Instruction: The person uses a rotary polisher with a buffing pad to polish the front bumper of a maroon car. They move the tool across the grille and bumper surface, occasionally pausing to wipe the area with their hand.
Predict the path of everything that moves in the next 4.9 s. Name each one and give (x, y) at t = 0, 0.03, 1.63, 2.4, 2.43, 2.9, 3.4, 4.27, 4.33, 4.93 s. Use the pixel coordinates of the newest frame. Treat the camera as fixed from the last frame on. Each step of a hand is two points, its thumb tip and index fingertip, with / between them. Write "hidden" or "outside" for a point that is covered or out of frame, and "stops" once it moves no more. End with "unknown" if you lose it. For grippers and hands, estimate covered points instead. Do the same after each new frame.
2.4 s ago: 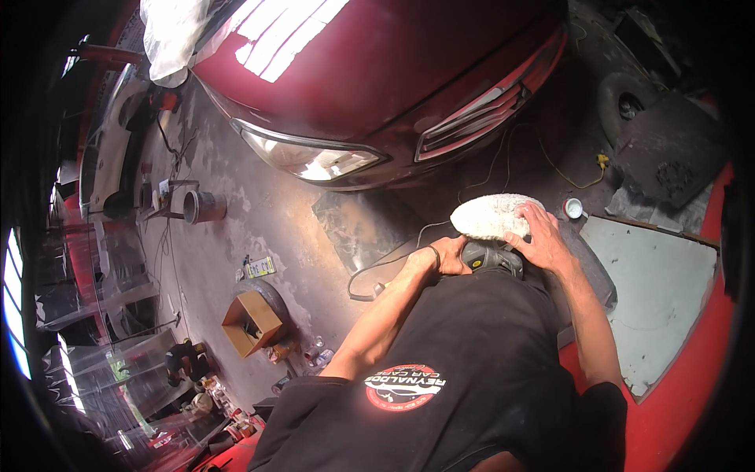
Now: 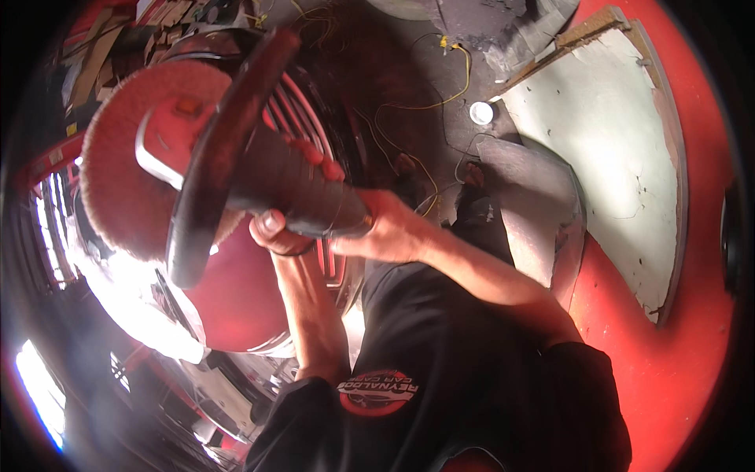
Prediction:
grey rotary polisher with wool buffing pad: (230, 165) (241, 171) (394, 137) (371, 119) (369, 117) (354, 83) (347, 70) (364, 87) (361, 84) (357, 84)
left hand: (265, 229)/(284, 138) (271, 231)/(291, 144) (400, 140)/(417, 149) (366, 122)/(391, 127) (365, 121)/(391, 126) (348, 86)/(375, 89) (349, 68)/(369, 68) (376, 92)/(388, 101) (370, 85)/(380, 93) (363, 80)/(380, 88)
right hand: (336, 248)/(326, 210) (338, 250)/(330, 214) (408, 177)/(413, 191) (372, 162)/(376, 165) (371, 159)/(375, 163) (358, 117)/(362, 122) (362, 90)/(368, 96) (372, 102)/(379, 106) (367, 94)/(373, 98) (367, 99)/(372, 107)

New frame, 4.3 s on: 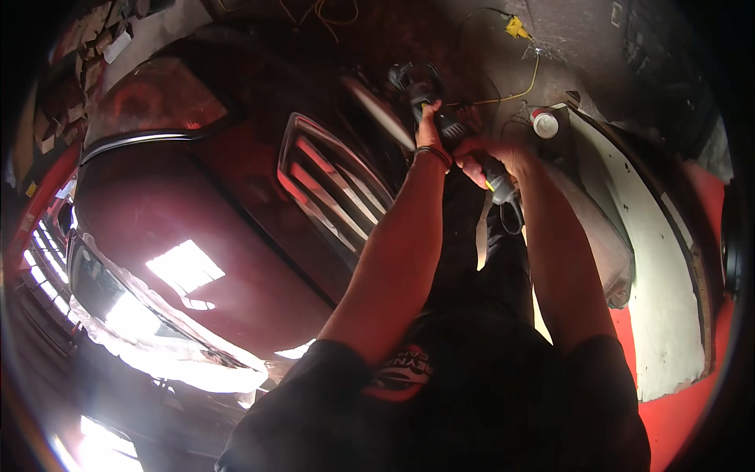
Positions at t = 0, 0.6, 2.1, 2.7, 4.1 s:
grey rotary polisher with wool buffing pad: (429, 109) (431, 119) (418, 130) (407, 86) (427, 127)
left hand: (435, 102)/(443, 106) (434, 104)/(453, 113) (415, 142)/(445, 134) (405, 83)/(434, 79) (382, 378)/(394, 375)
right hand: (455, 151)/(464, 159) (457, 162)/(463, 172) (441, 197)/(442, 188) (448, 150)/(457, 153) (455, 194)/(463, 196)

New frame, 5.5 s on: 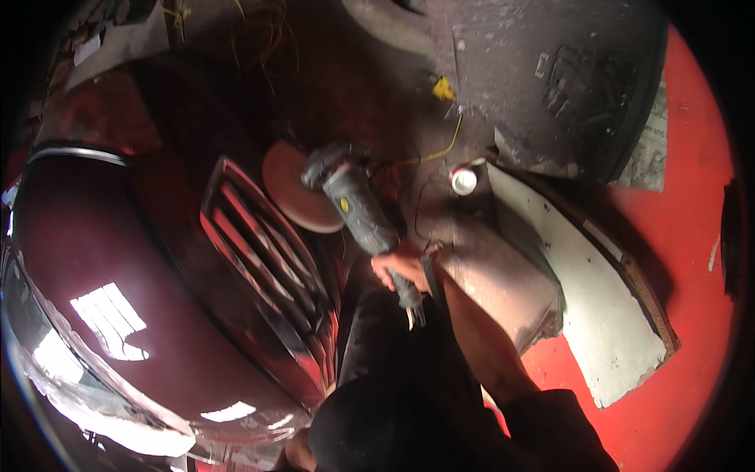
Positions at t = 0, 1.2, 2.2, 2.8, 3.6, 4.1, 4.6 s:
grey rotary polisher with wool buffing pad: (349, 195) (374, 241) (367, 205) (320, 139) (362, 213) (345, 196) (317, 142)
left hand: (339, 421)/(343, 414) (338, 388)/(335, 382) (387, 210)/(382, 217) (340, 151)/(352, 152) (376, 231)/(379, 228) (364, 226)/(369, 199) (336, 172)/(345, 141)
right hand: (373, 266)/(379, 271) (399, 296)/(404, 296) (397, 254)/(402, 266) (353, 209)/(360, 214) (370, 278)/(376, 280) (364, 255)/(372, 241) (357, 203)/(365, 190)

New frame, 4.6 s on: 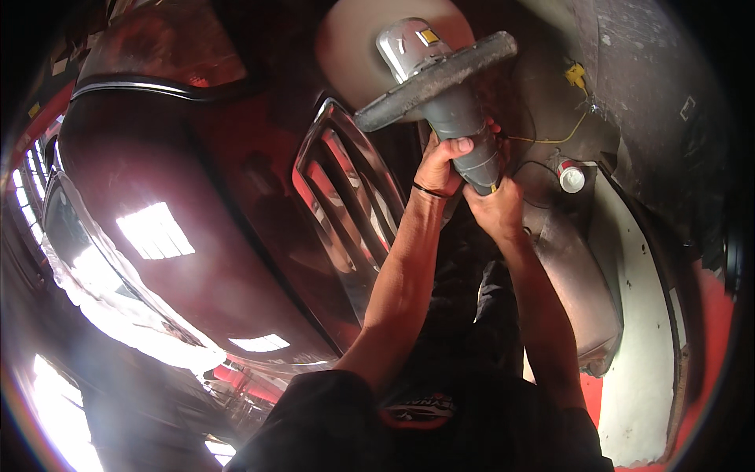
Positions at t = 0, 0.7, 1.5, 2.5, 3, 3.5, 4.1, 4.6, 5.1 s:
grey rotary polisher with wool buffing pad: (444, 100) (464, 98) (463, 134) (478, 192) (463, 247) (451, 283) (445, 283) (450, 260) (457, 219)
left hand: (468, 146)/(479, 109) (501, 151)/(505, 114) (501, 179)/(496, 150) (498, 198)/(486, 199) (474, 254)/(470, 250) (461, 286)/(454, 283) (449, 295)/(451, 289) (448, 281)/(459, 273) (458, 250)/(472, 234)
right hand: (471, 179)/(482, 168) (506, 189)/(515, 180) (492, 217)/(497, 214) (493, 251)/(495, 257) (466, 302)/(470, 305) (452, 325)/(455, 328) (430, 324)/(432, 326) (433, 305)/(435, 310) (447, 274)/(447, 280)

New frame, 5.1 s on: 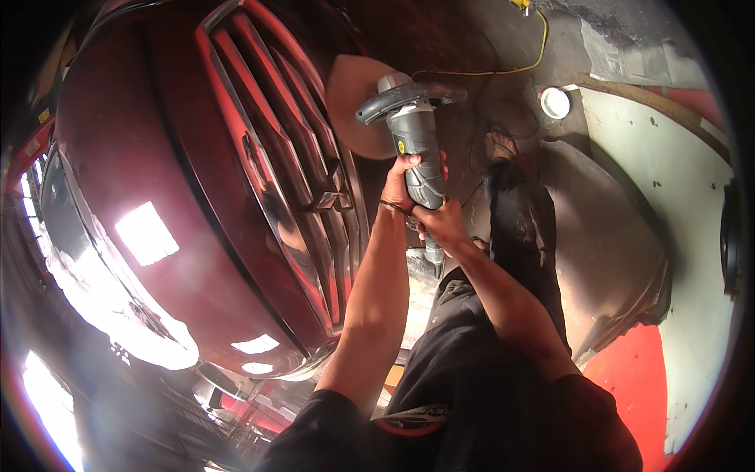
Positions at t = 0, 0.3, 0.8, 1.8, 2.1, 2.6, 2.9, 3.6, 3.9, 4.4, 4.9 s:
grey rotary polisher with wool buffing pad: (410, 127) (373, 79) (412, 148) (431, 181) (422, 137) (422, 136) (428, 185) (419, 196) (409, 174) (383, 99) (402, 87)
left hand: (415, 158)/(436, 150) (389, 111)/(416, 99) (426, 175)/(439, 170) (437, 203)/(453, 203) (429, 161)/(450, 162) (428, 160)/(447, 157) (434, 208)/(451, 203) (430, 221)/(433, 211) (428, 205)/(422, 189) (407, 125)/(415, 126) (415, 107)/(423, 120)
right hand: (415, 208)/(418, 217) (399, 166)/(403, 174) (422, 228)/(423, 230) (431, 252)/(433, 256) (428, 214)/(429, 216) (428, 211)/(430, 217) (430, 253)/(434, 259) (417, 265)/(418, 271) (415, 260)/(415, 263) (414, 206)/(417, 212) (424, 175)/(429, 188)

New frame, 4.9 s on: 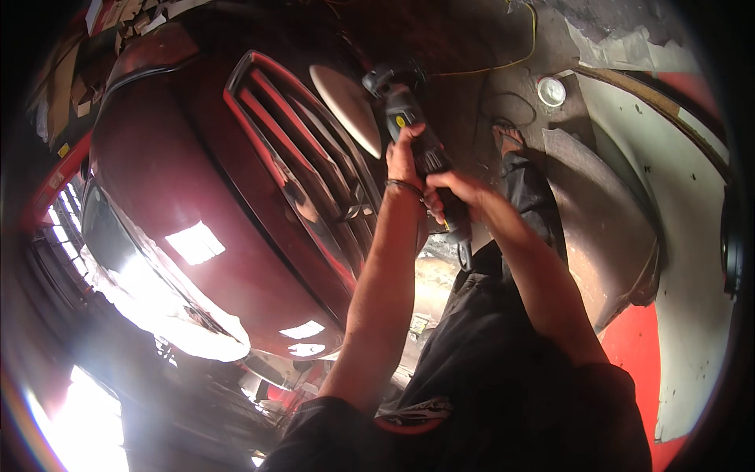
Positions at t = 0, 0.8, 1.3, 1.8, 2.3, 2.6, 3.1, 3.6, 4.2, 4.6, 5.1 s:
grey rotary polisher with wool buffing pad: (401, 112) (404, 68) (448, 169) (441, 231) (450, 260) (454, 243) (448, 196) (446, 235) (446, 271) (446, 275) (445, 240)
left hand: (415, 126)/(425, 133) (415, 63)/(412, 80) (466, 176)/(454, 184) (455, 236)/(454, 230) (456, 259)/(455, 258) (464, 244)/(458, 245) (457, 200)/(454, 200) (456, 248)/(460, 240) (450, 278)/(457, 275) (447, 291)/(458, 285) (442, 258)/(461, 249)
right hand: (425, 186)/(429, 195) (425, 111)/(434, 124) (471, 217)/(479, 227) (450, 276)/(452, 283) (455, 300)/(458, 306) (464, 286)/(470, 293) (461, 249)/(466, 256) (451, 282)/(452, 286) (446, 309)/(447, 313) (446, 312)/(447, 314) (446, 288)/(447, 290)

